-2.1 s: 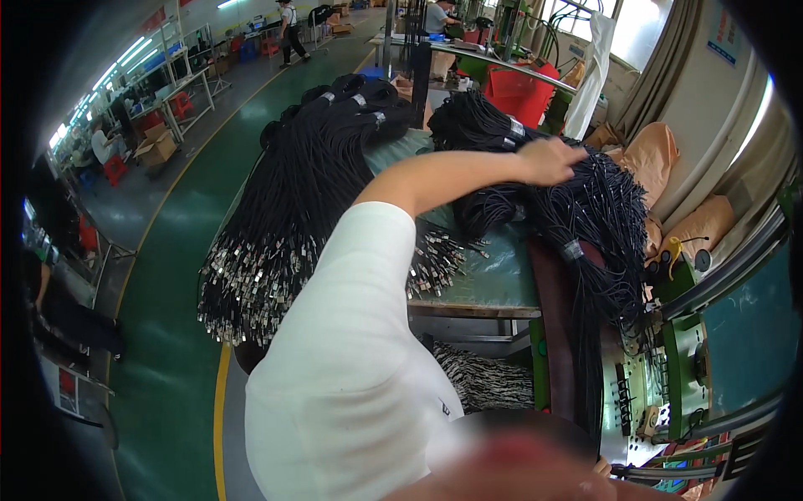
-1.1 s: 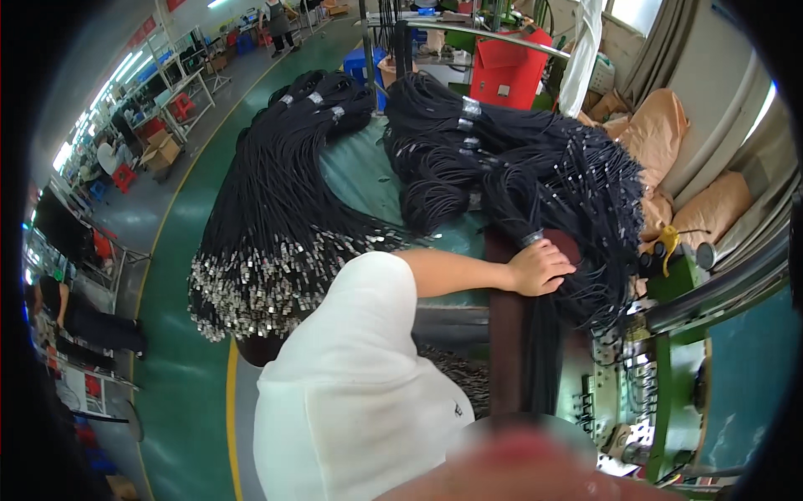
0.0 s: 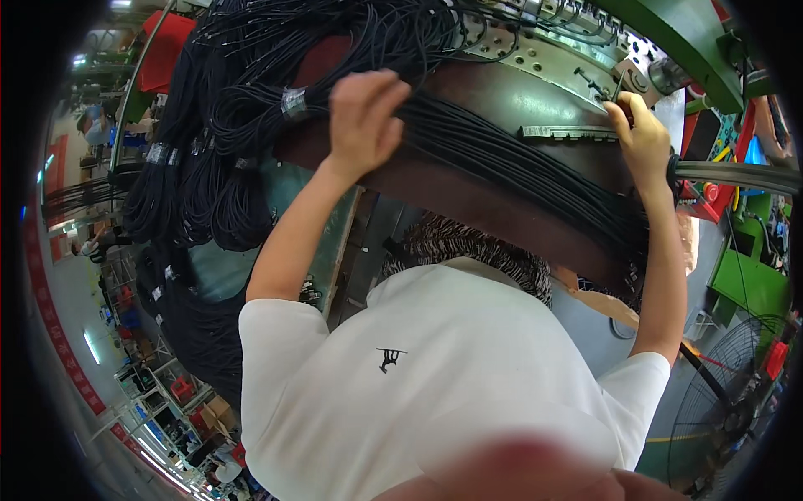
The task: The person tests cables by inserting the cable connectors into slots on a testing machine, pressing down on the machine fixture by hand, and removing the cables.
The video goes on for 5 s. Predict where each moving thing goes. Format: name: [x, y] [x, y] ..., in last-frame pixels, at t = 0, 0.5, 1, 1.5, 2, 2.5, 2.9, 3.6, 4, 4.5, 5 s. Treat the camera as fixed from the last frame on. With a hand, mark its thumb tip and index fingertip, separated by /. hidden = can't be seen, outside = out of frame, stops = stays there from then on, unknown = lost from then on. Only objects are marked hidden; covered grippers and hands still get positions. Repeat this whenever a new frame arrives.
slotted metal fixture bar: [567, 133] [566, 113] [565, 99] [580, 141] [558, 137] [527, 133] [527, 133] [527, 133] [527, 133] [548, 147] [551, 150]
small bunch of black cables: hidden [488, 106] [513, 125] [540, 147] [565, 171] [534, 160] [519, 117] [509, 145] [538, 162] [548, 162] [550, 167]
left hand: [392, 111]/[397, 81] [437, 99]/[437, 89] [562, 208]/[552, 186] [649, 236]/[641, 248] [579, 176]/[578, 197] [541, 168]/[548, 197] [531, 124]/[547, 140] [516, 149]/[535, 167] [540, 166]/[554, 193] [540, 150]/[557, 170] [538, 162]/[556, 182]
right hand: [608, 108]/[617, 105] [675, 218]/[683, 203] [606, 111]/[603, 101] [622, 155]/[616, 144] [604, 141]/[581, 123] [565, 164]/[559, 143] [568, 145]/[573, 138] [568, 154]/[569, 144] [576, 164]/[572, 147] [578, 162]/[584, 155] [575, 166]/[582, 158]

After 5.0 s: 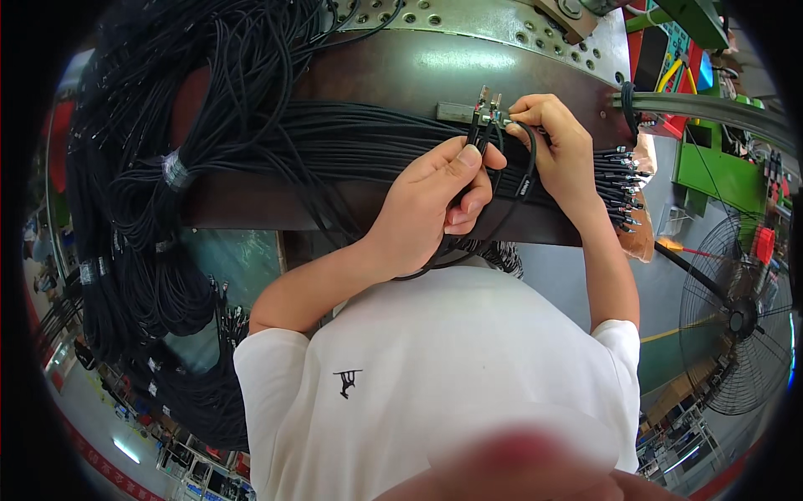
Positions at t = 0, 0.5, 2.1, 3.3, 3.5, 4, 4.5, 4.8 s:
slotted metal fixture bar: [483, 116] [511, 119] [511, 119] [460, 22] hidden hidden hidden hidden
small bunch of black cables: [487, 138] [515, 174] [522, 182] [495, 136] [462, 62] [451, 46] [487, 40] [487, 40]
left hand: [471, 145]/[499, 163] [509, 181]/[515, 198] outside [510, 129]/[515, 162] outside/[517, 0] outside outside outside
right hand: [516, 126]/[524, 116] [569, 126]/[571, 115] outside [522, 56]/[515, 37] outside outside outside outside

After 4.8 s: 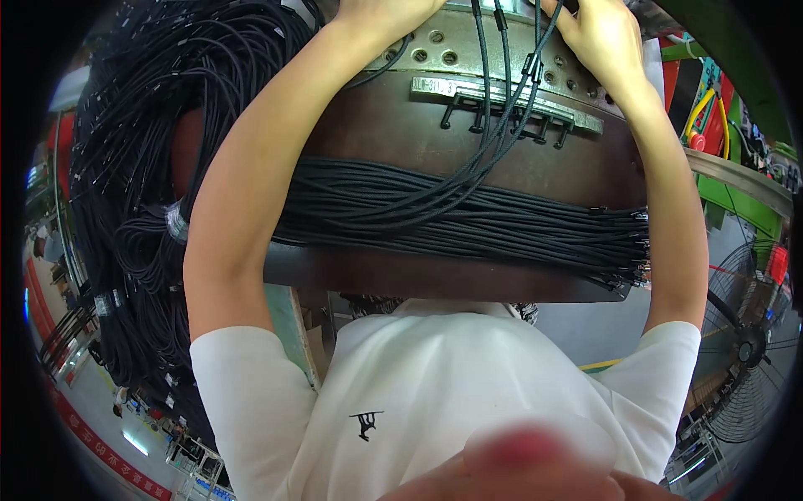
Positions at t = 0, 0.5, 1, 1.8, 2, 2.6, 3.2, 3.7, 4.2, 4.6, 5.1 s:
slotted metal fixture bar: [506, 103] [506, 103] [506, 103] [506, 103] [506, 103] [491, 107] [521, 113] [521, 113] [521, 113] [507, 116] [539, 191]
small bunch of black cables: hidden hidden hidden hidden hidden hidden hidden [578, 213] [712, 267] [556, 221] [515, 232]
left hand: outside outside [419, 72]/[417, 33] [347, 246]/[348, 237] [345, 241]/[343, 236] [556, 294]/[570, 223] [411, 188]/[408, 159] [554, 236]/[523, 220] [694, 281]/[671, 286] [561, 247]/[571, 261] [524, 253]/[524, 281]
right hand: outside [549, 3]/outside [663, 136]/[680, 110] [578, 258]/[592, 243] [578, 258]/[589, 243] [564, 124]/[559, 94] [597, 166]/[606, 123] [615, 188]/[614, 158] [559, 252]/[551, 241] [560, 143]/[569, 116] [537, 255]/[535, 242]

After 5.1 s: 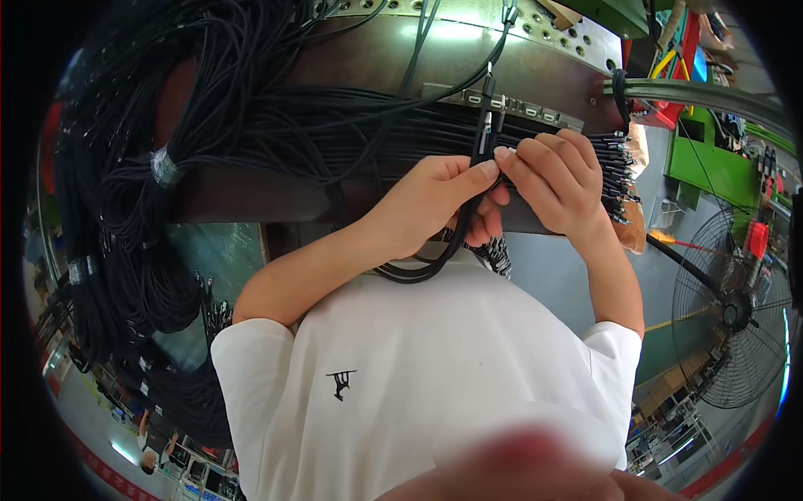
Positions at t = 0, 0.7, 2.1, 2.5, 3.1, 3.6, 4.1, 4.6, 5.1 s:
slotted metal fixture bar: [504, 105] [463, 100] [478, 94] [495, 101] [495, 101] [486, 94] [502, 98] stops
small bunch of black cables: [484, 144] [444, 115] [475, 122] [479, 129] [496, 147] [511, 132] [530, 132] [523, 159] [551, 146]
left hand: [495, 162]/[497, 195] [436, 122]/[478, 135] [469, 126]/[487, 158] [482, 124]/[514, 158] [487, 170]/[491, 160] [491, 129]/[519, 164] [521, 126]/[539, 133] [526, 132]/[545, 180] [545, 168]/[529, 203]
right hand: [508, 169]/[504, 149] [501, 121]/[486, 103] [492, 106]/[507, 93] [524, 112]/[515, 94] [575, 118]/[569, 98] [526, 109]/[539, 101] [523, 139]/[510, 128] [543, 134]/[543, 98] [582, 111]/[587, 85]

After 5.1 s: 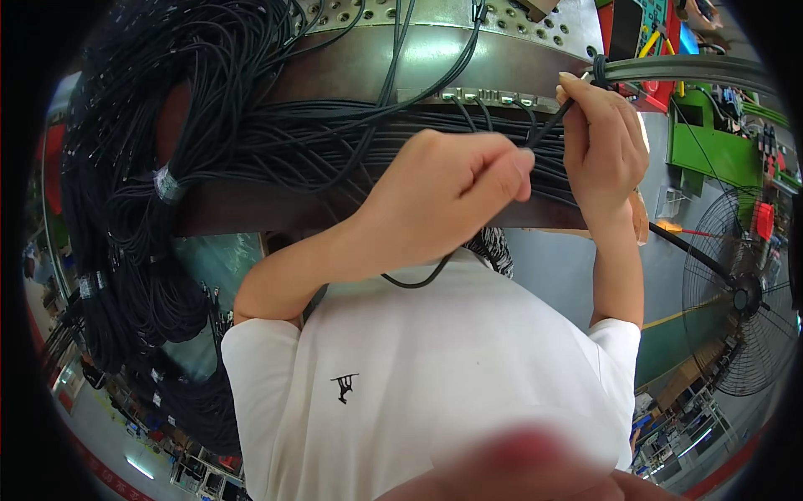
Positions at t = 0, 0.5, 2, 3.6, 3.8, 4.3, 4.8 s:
slotted metal fixture bar: [483, 98] [478, 101] [473, 94] [473, 94] [440, 99] hidden hidden
small bunch of black cables: [462, 56] [462, 56] [460, 32] hidden hidden hidden hidden
small bunch of black cables: [521, 135] [550, 176] [506, 165] [506, 165] [468, 178] [458, 46] [472, 47]
left hand: [516, 158]/[507, 195] [538, 169]/[542, 141] outside [94, 95]/[85, 118] [184, 39]/[217, 42] outside outside
right hand: [557, 99]/[555, 71] [540, 107]/[543, 98] outside [496, 66]/[492, 44] [484, 111]/[480, 89] outside outside

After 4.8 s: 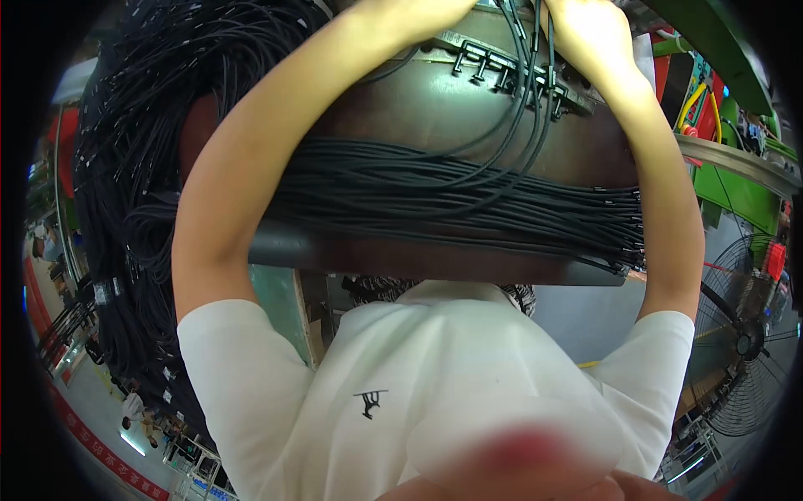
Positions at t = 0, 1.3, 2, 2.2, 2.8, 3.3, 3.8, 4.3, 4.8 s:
slotted metal fixture bar: [512, 68] [512, 68] [512, 68] [512, 68] [504, 93] [541, 97] [537, 106] stops
small bunch of black cables: hidden hidden hidden hidden hidden hidden hidden [564, 186] [608, 215]
black plastic runner: [507, 78] [507, 78] [507, 78] [507, 78] [513, 94] [553, 77] hidden hidden hidden
left hand: outside [343, 252]/[343, 245] [369, 257]/[365, 243] [445, 335]/[464, 302] [429, 83]/[412, 37] [502, 101]/[484, 73] [409, 159]/[403, 134] [527, 199]/[506, 188] [596, 241]/[589, 245]
right hand: [552, 5]/outside [572, 265]/[590, 249] [601, 254]/[609, 241] [676, 237]/[685, 222] [527, 109]/[549, 85] [585, 67]/[586, 79] [666, 261]/[685, 258] [569, 241]/[579, 231] [626, 201]/[585, 178]

